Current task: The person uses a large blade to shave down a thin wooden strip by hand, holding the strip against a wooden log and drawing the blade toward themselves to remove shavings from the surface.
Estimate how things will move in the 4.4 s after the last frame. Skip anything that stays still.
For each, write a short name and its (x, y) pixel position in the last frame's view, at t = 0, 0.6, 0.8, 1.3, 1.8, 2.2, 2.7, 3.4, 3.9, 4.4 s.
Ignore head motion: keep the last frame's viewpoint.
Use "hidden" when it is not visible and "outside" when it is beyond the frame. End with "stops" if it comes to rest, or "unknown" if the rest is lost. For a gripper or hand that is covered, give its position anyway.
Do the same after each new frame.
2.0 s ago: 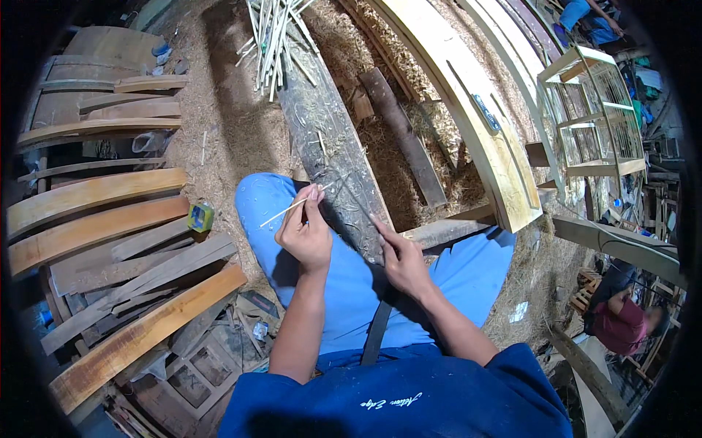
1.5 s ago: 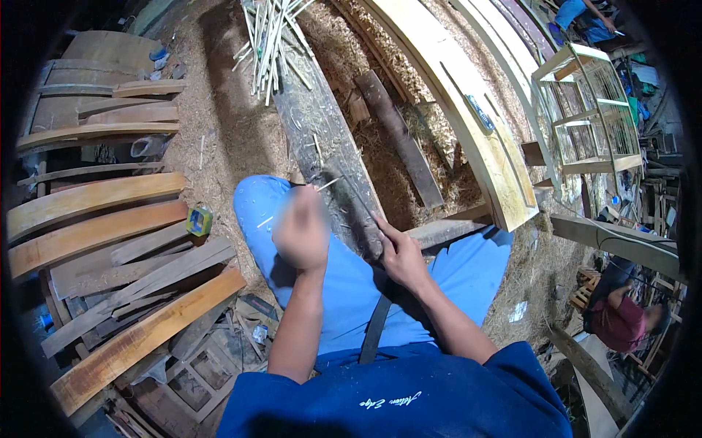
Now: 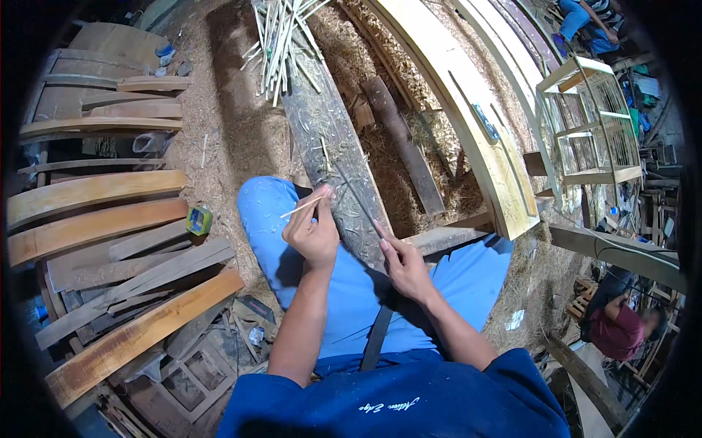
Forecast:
thin pale wooden strip: (313, 201) (307, 199) (311, 199) (313, 188) (310, 193) (315, 194) (314, 196) (293, 205) (302, 203) (301, 204)
large steel blade: (360, 204) (351, 203) (359, 202) (369, 196) (358, 196) (364, 192) (366, 198) (345, 204) (370, 203) (355, 206)

